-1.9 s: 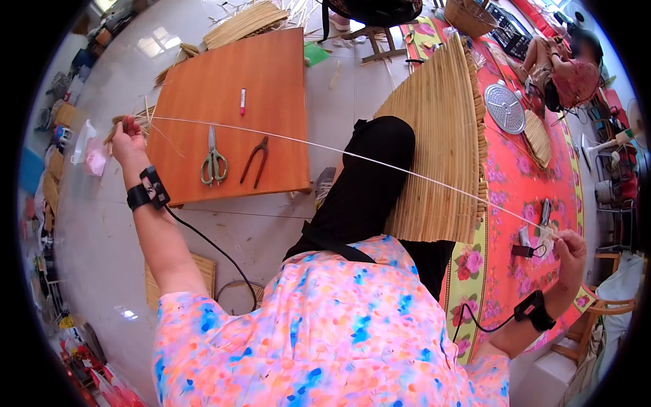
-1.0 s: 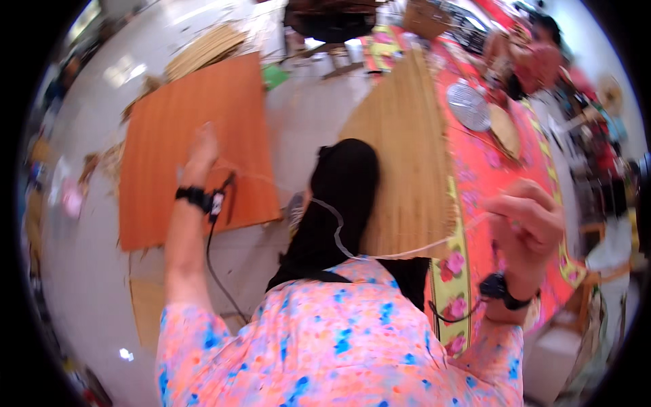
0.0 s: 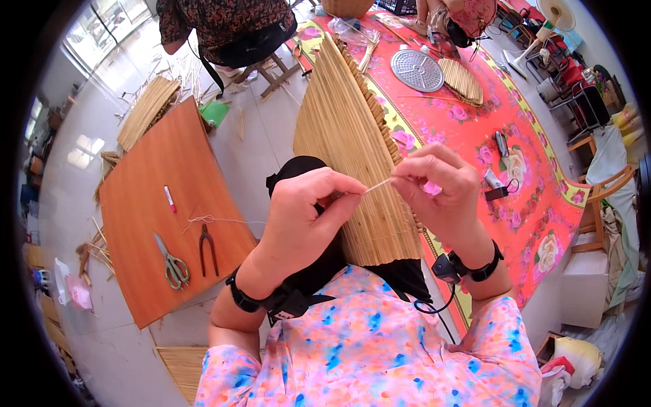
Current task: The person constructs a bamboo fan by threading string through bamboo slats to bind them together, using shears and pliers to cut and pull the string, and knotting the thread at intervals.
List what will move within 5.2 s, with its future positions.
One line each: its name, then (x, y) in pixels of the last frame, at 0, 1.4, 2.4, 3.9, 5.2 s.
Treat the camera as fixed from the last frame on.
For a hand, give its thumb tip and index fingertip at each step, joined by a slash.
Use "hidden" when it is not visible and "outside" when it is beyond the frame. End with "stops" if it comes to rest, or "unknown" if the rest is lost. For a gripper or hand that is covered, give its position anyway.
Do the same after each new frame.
long white string: (259, 223) (271, 227) (270, 230) (327, 247) (251, 227)
left hand: (353, 197)/(359, 186) (371, 180)/(367, 169) (368, 180)/(377, 177) (348, 168)/(351, 160) (347, 196)/(347, 200)
right hand: (394, 178)/(399, 169) (382, 176)/(379, 162) (381, 163)/(378, 153) (365, 186)/(362, 185) (361, 206)/(364, 202)

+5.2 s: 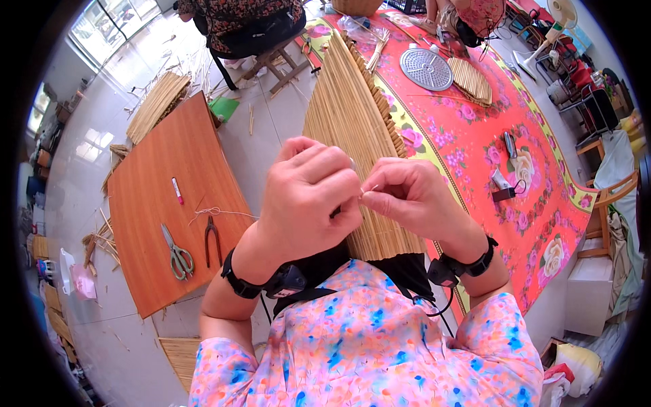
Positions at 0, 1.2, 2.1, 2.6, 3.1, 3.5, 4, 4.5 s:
long white string: (252, 217) (328, 238) (327, 235) (313, 238) (308, 239) (303, 238) (311, 238) (316, 238)
left hand: (347, 188)/(346, 192) (355, 169)/(353, 168) (352, 169)/(354, 170) (332, 156)/(336, 161) (315, 153)/(320, 158) (309, 148)/(318, 153) (335, 129)/(344, 135) (353, 127)/(357, 133)
right hand: (362, 198)/(364, 195) (368, 168)/(366, 160) (370, 174)/(373, 171) (380, 133)/(374, 119) (377, 131)/(380, 126) (365, 128)/(369, 122) (367, 132)/(370, 127) (367, 131)/(370, 127)

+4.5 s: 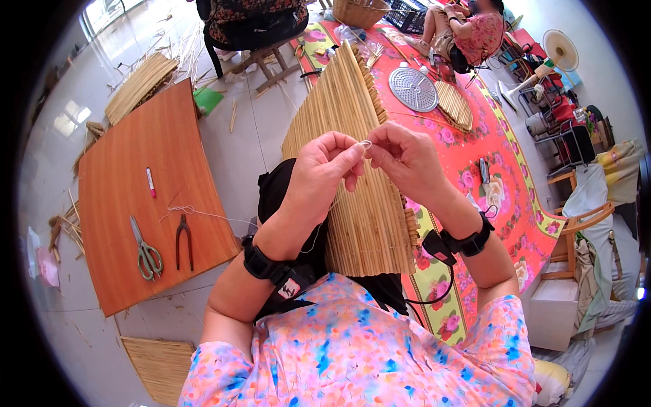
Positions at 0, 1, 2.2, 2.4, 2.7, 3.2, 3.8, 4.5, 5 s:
long white string: (307, 251) (316, 239) (308, 251) (309, 250) (308, 250) (308, 251) (307, 251) (314, 235) (248, 225)
left hand: (360, 143)/(361, 150) (365, 149)/(363, 152) (335, 166)/(330, 171) (334, 163)/(331, 168) (329, 156)/(327, 163) (326, 167)/(326, 171) (327, 188)/(328, 188) (349, 153)/(347, 151) (370, 145)/(364, 142)
right hand: (370, 149)/(372, 145) (382, 125)/(383, 124) (393, 99)/(390, 104) (390, 99)/(387, 105) (384, 102)/(381, 106) (381, 100)/(379, 104) (383, 97)/(383, 100) (401, 121)/(397, 116) (391, 127)/(388, 122)

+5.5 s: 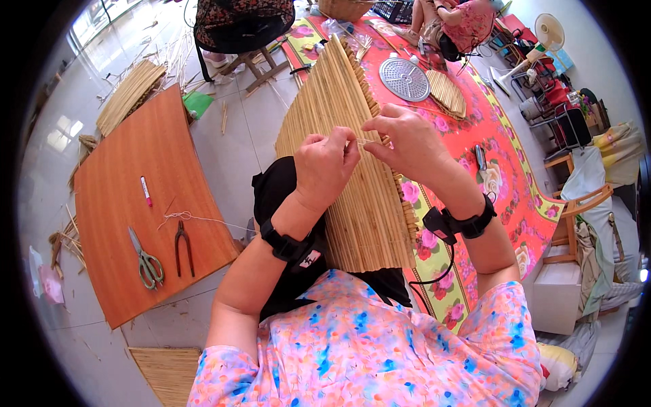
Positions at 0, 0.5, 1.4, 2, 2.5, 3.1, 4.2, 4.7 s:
long white string: (244, 228) (304, 238) (243, 231) (244, 231) (300, 228) (242, 231) (301, 225) (301, 225)
left hand: (352, 141)/(349, 139) (349, 157)/(346, 145) (364, 140)/(363, 130) (371, 159)/(368, 161) (351, 146)/(353, 154) (349, 140)/(355, 150) (336, 122)/(340, 131) (331, 121)/(338, 131)
right hand: (370, 143)/(370, 127) (374, 132)/(379, 130) (380, 130)/(385, 127) (379, 124)/(385, 122) (382, 123)/(389, 123) (383, 115)/(389, 113) (372, 136)/(374, 132) (381, 148)/(383, 143)

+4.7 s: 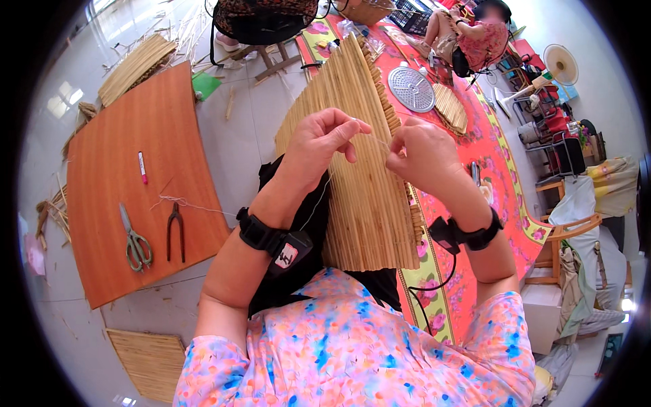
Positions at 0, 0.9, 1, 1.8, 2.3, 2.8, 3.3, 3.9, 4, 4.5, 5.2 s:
long white string: (308, 220) (309, 218) (309, 215) (313, 208) (303, 223) (307, 228) (314, 224) (295, 233) (291, 232) (293, 236) (300, 238)
green-handled scissors: (134, 238) (134, 238) (134, 238) (134, 238) (134, 238) (134, 238) (134, 238) (134, 238) (135, 237) (195, 162) (357, 218)
left hand: (355, 120)/(359, 131) (356, 124)/(359, 132) (358, 121)/(359, 130) (357, 121)/(359, 129) (338, 126)/(339, 134) (299, 152)/(295, 139) (183, 236)/(166, 230) (145, 246)/(139, 253) (144, 241)/(140, 248) (201, 209)/(213, 181) (355, 271)/(365, 249)
right hand: (395, 154)/(397, 148) (382, 152)/(388, 139) (382, 157)/(388, 142) (386, 145)/(387, 142) (398, 147)/(398, 145) (398, 149)/(401, 147) (400, 148)/(401, 143) (395, 153)/(397, 154) (393, 153)/(396, 154) (398, 151)/(402, 149) (404, 146)/(408, 143)

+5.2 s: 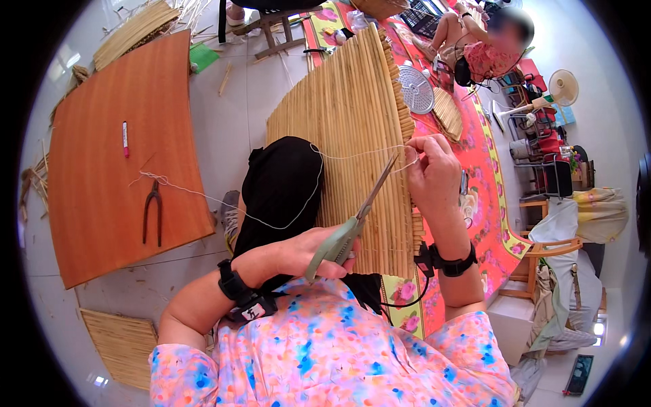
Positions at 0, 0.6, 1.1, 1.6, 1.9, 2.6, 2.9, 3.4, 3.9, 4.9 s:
long white string: (282, 228) (285, 230) (288, 233) (288, 234) (287, 235) (291, 226) (301, 217) stops
green-handled scissors: (355, 222) (366, 208) (368, 204) (371, 203) (372, 202) (372, 200) (308, 179) (91, 197) (107, 219) (107, 222)
left hand: (345, 276)/(356, 252) (359, 260)/(362, 238) (358, 248)/(361, 230) (364, 251)/(368, 230) (366, 252)/(370, 230) (362, 252)/(371, 231) (306, 238)/(321, 207) (103, 206)/(94, 217) (117, 222)/(109, 230) (158, 141)/(156, 141)
right hand: (409, 149)/(414, 147) (409, 152)/(415, 152) (411, 155)/(415, 152) (412, 156)/(415, 151) (412, 155)/(414, 150) (413, 155)/(415, 151) (448, 153)/(449, 158) (392, 282)/(395, 278) (404, 247)/(403, 241) (406, 236)/(401, 233)

